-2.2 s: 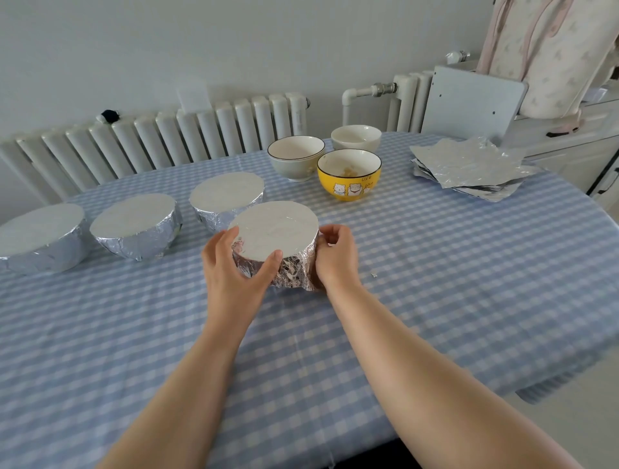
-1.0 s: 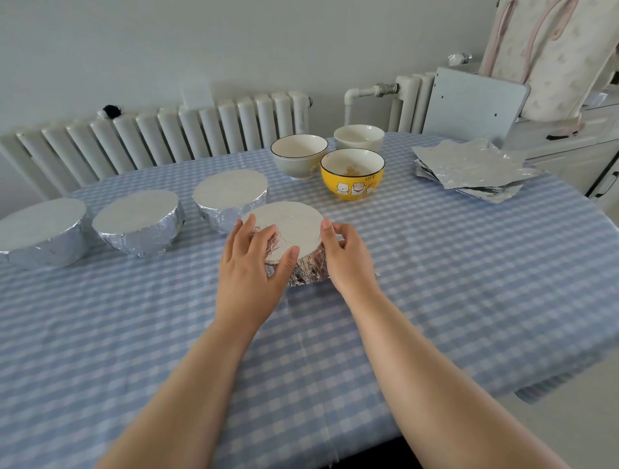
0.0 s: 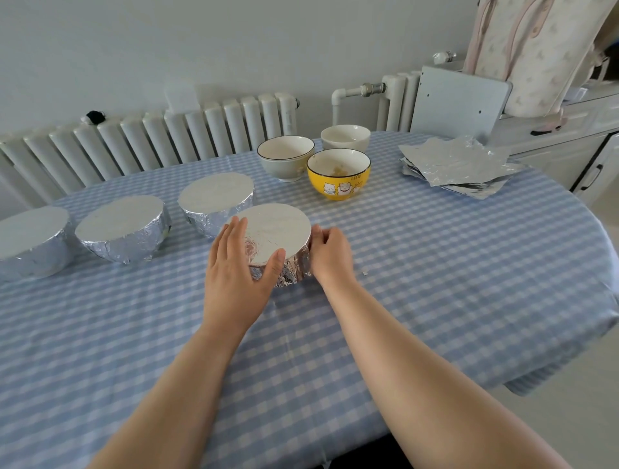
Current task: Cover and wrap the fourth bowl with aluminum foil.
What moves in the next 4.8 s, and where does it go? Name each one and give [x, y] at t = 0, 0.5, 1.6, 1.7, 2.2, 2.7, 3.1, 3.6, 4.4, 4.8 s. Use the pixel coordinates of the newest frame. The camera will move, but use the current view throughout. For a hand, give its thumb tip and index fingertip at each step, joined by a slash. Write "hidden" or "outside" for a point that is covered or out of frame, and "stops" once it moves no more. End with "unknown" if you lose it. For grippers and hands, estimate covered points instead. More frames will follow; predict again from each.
foil-wrapped bowl: [272, 245] [271, 244] [270, 250] [272, 249] [269, 248] [262, 244] [260, 242] [269, 245] [259, 239] [263, 240]
left hand: [280, 250]/[243, 220] [280, 251]/[238, 220] [265, 244]/[243, 216] [272, 250]/[255, 223] [276, 254]/[248, 225] [261, 247]/[234, 226] [259, 244]/[229, 223] [286, 253]/[240, 222] [266, 242]/[225, 221] [271, 241]/[226, 220]
right hand: [317, 223]/[315, 239] [315, 230]/[311, 238] [309, 220]/[306, 238] [314, 222]/[309, 234] [315, 222]/[309, 239] [305, 222]/[303, 226] [301, 232]/[297, 227] [307, 222]/[302, 233] [293, 216]/[291, 233] [302, 218]/[297, 237]

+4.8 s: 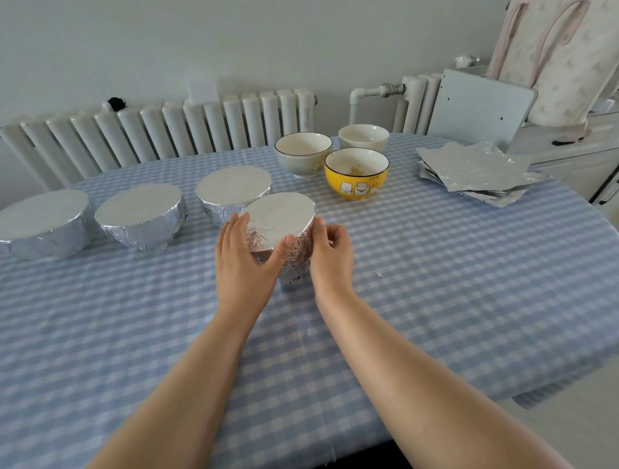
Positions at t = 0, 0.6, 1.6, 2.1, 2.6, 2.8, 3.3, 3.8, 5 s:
left hand: [290, 236]/[244, 212] [298, 239]/[248, 214] [296, 240]/[247, 216] [289, 240]/[255, 212] [287, 244]/[249, 222] [283, 246]/[243, 227] [300, 259]/[248, 215] [303, 257]/[247, 214] [307, 255]/[249, 217]
right hand: [320, 216]/[314, 233] [325, 229]/[324, 226] [328, 240]/[317, 227] [316, 222]/[318, 232] [330, 217]/[322, 216] [334, 215]/[320, 214] [335, 219]/[323, 226] [334, 224]/[325, 227] [334, 232]/[323, 237]

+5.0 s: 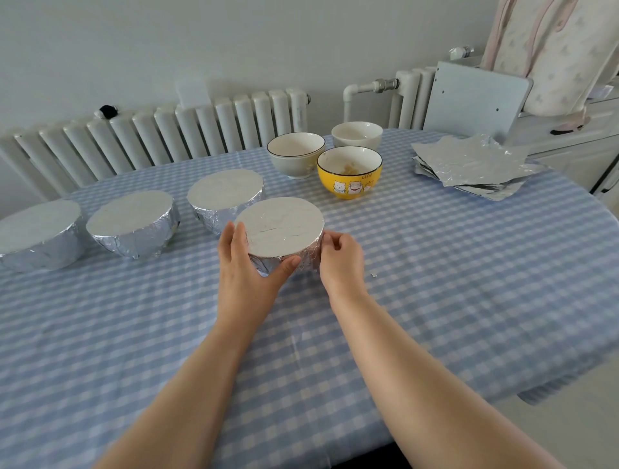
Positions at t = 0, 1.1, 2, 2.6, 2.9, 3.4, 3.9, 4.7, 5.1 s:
left hand: [298, 258]/[240, 221] [296, 259]/[246, 223] [280, 251]/[251, 223] [279, 241]/[241, 221] [289, 232]/[253, 204] [299, 232]/[251, 210] stops
right hand: [327, 233]/[316, 238] [329, 229]/[308, 239] [323, 221]/[319, 226] [326, 223]/[332, 224] [329, 223]/[326, 227] [327, 223]/[328, 226] [327, 224]/[327, 226] [330, 215]/[315, 233] [323, 235]/[303, 226]

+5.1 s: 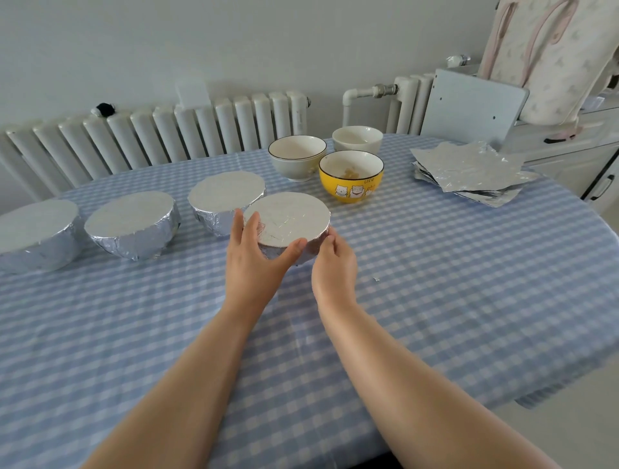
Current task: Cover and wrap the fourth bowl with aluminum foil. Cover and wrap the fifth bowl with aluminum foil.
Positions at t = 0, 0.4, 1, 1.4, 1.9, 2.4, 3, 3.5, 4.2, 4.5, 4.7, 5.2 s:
foil-wrapped bowl: [287, 228] [288, 226] [289, 227] [289, 225] [289, 226] [288, 226] [294, 202] [250, 132] [223, 152] [224, 159] stops
left hand: [301, 239]/[255, 210] [304, 240]/[253, 210] [303, 246]/[248, 212] [302, 244]/[248, 209] [305, 247]/[249, 211] [296, 239]/[243, 210] [256, 203]/[237, 194] [195, 162]/[194, 164] [179, 160]/[180, 155] [173, 170]/[179, 158] [174, 166]/[179, 154] [193, 152]/[195, 137]
right hand: [328, 238]/[308, 229] [315, 232]/[322, 227] [333, 239]/[315, 231] [328, 248]/[312, 231] [340, 246]/[332, 243] [312, 227]/[312, 237] [321, 203]/[325, 214] [274, 130]/[281, 140] [236, 145]/[242, 152] [243, 159]/[245, 167] [252, 149]/[259, 165] [285, 150]/[285, 160]

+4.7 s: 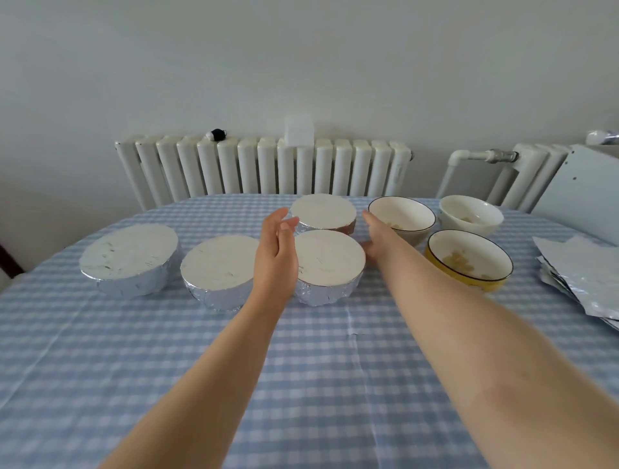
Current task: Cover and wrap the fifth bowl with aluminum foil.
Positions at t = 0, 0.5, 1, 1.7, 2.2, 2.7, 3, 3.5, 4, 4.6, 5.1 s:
white bowl with dark rim: [401, 219] [406, 219] [415, 222] [439, 331] [429, 358] [423, 363] [427, 366] hidden hidden hidden hidden
aluminum foil sheet: [585, 272] [585, 272] [585, 272] [585, 272] [585, 272] [599, 277] [522, 234] [414, 300] [395, 309] [393, 322] [395, 322]
left hand: [281, 227]/[288, 212] [307, 220]/[312, 204] [381, 215]/[364, 210] [404, 305]/[407, 300] [403, 320]/[410, 331] [409, 309]/[413, 332] [396, 299]/[403, 338] [385, 322]/[390, 320] [371, 329]/[353, 285] [433, 358]/[428, 315] [438, 357]/[434, 314]
right hand: [354, 209]/[355, 225] [392, 220]/[387, 228] [423, 235]/[405, 250] [538, 295]/[545, 299] [567, 327]/[586, 314] [584, 322]/[592, 306] [615, 295]/[614, 274] [424, 449]/[409, 424] [428, 400]/[423, 341] [458, 364]/[430, 326] [436, 351]/[435, 308]

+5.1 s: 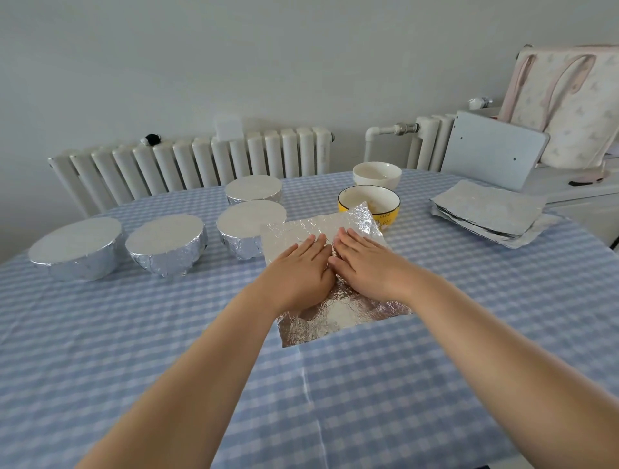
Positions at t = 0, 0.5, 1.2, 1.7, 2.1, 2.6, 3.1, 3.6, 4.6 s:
white bowl with dark rim: hidden hidden hidden hidden hidden [334, 278] [336, 277] [330, 282] [320, 285]
aluminum foil sheet: [334, 275] [335, 279] [337, 280] [339, 282] [338, 282] [336, 278] [336, 271] [329, 275] [320, 279]
left hand: [332, 262]/[331, 237] [338, 282]/[329, 241] [350, 287]/[329, 242] [346, 261]/[338, 235] [356, 294]/[343, 236] [342, 313]/[328, 246] [344, 306]/[294, 222] [324, 320]/[278, 243] [304, 339]/[283, 249]
right hand: [330, 258]/[333, 234] [326, 292]/[335, 239] [337, 313]/[335, 239] [333, 297]/[340, 222] [332, 317]/[330, 234] [343, 322]/[332, 234] [350, 305]/[359, 230] [335, 311]/[370, 229] [315, 319]/[372, 246]

